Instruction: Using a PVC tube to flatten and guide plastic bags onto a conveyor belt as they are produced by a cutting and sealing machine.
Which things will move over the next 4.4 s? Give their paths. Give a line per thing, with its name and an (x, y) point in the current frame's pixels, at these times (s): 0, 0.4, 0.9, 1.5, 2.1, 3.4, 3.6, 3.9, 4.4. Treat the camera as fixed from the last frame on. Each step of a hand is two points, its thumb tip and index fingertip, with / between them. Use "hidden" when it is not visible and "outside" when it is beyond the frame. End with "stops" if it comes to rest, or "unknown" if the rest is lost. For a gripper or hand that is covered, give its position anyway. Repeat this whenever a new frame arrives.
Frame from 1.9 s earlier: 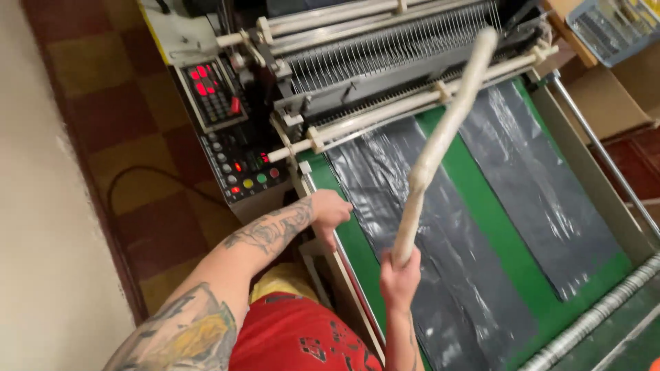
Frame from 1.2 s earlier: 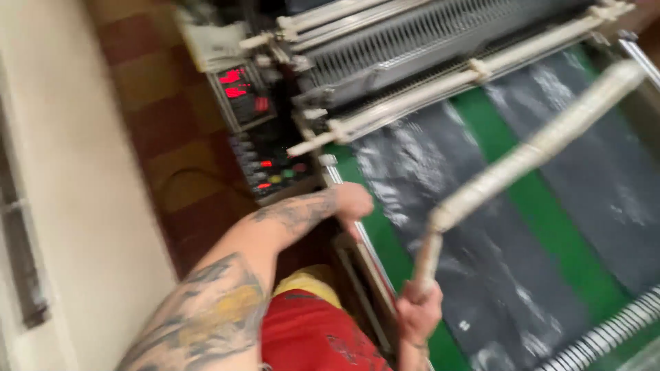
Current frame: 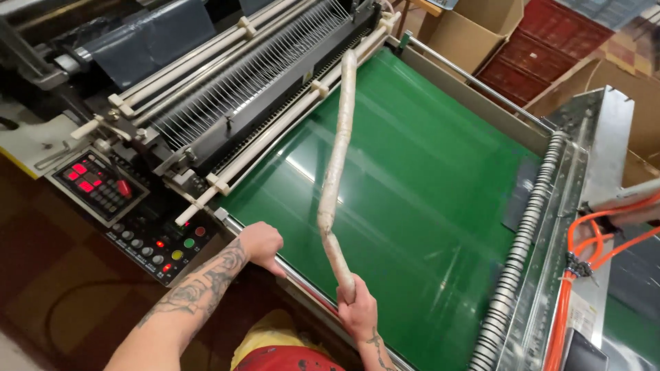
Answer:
bent white taped PVC tube: (333, 178) (361, 165) (469, 264) (420, 219) (340, 150) (459, 241) (422, 205) (348, 171) (370, 173)
right hand: (340, 290)/(348, 276) (342, 262)/(352, 259) (408, 307)/(414, 311) (361, 309)/(368, 295) (327, 280)/(335, 275) (386, 313)/(395, 314) (362, 312)/(372, 313) (337, 308)/(347, 299) (338, 275)/(347, 270)

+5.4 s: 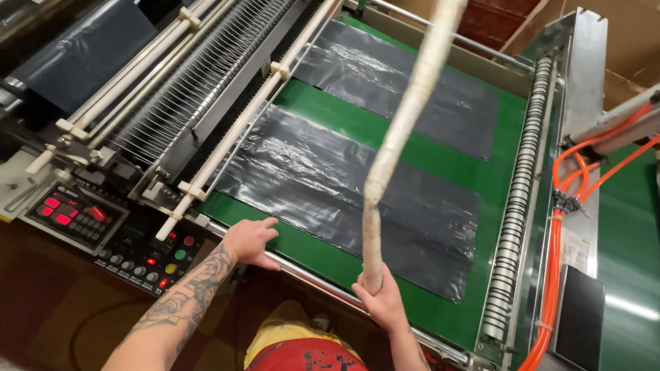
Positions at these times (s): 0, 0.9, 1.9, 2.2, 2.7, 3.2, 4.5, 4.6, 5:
bent white taped PVC tube: (390, 149) (440, 176) (311, 133) (327, 147) (465, 212) (375, 164) (450, 200) (433, 196) (330, 143)
right hand: (355, 284)/(364, 279) (390, 244)/(399, 246) (335, 274)/(340, 256) (332, 258)/(338, 243) (424, 275)/(424, 276) (346, 274)/(351, 265) (388, 272)/(404, 265) (381, 273)/(397, 262) (338, 262)/(347, 241)

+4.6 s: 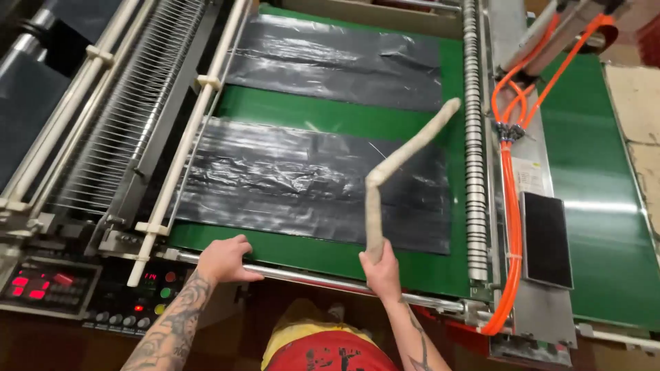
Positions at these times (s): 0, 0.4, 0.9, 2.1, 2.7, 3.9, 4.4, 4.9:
bent white taped PVC tube: (390, 166) (270, 144) (237, 134) (272, 153) (289, 127) (261, 127) (296, 114) (402, 144)
left hand: (261, 280)/(246, 256) (261, 283)/(244, 258) (260, 284)/(242, 260) (261, 279)/(245, 255) (260, 283)/(242, 260) (244, 237)/(237, 235) stops
right hand: (360, 255)/(374, 239) (311, 257)/(316, 234) (266, 237)/(273, 223) (314, 260)/(316, 240) (301, 226)/(312, 210) (303, 243)/(309, 222) (295, 206)/(305, 200) (378, 228)/(393, 217)

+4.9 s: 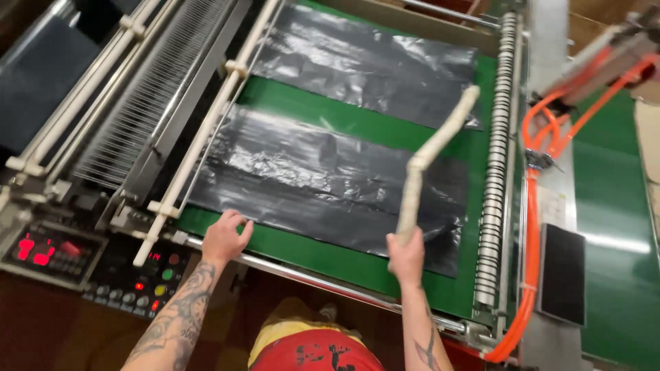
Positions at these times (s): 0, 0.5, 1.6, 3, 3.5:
bent white taped PVC tube: (425, 157) (290, 149) (374, 133) (285, 158) (294, 98)
left hand: (254, 225)/(246, 227) (311, 197)/(302, 192) (378, 151)/(368, 144) (283, 236)/(268, 217) (269, 299)/(277, 253)
right hand: (389, 238)/(406, 228) (372, 330)/(391, 293) (528, 306)/(572, 289) (370, 306)/(368, 283) (305, 290)/(315, 280)

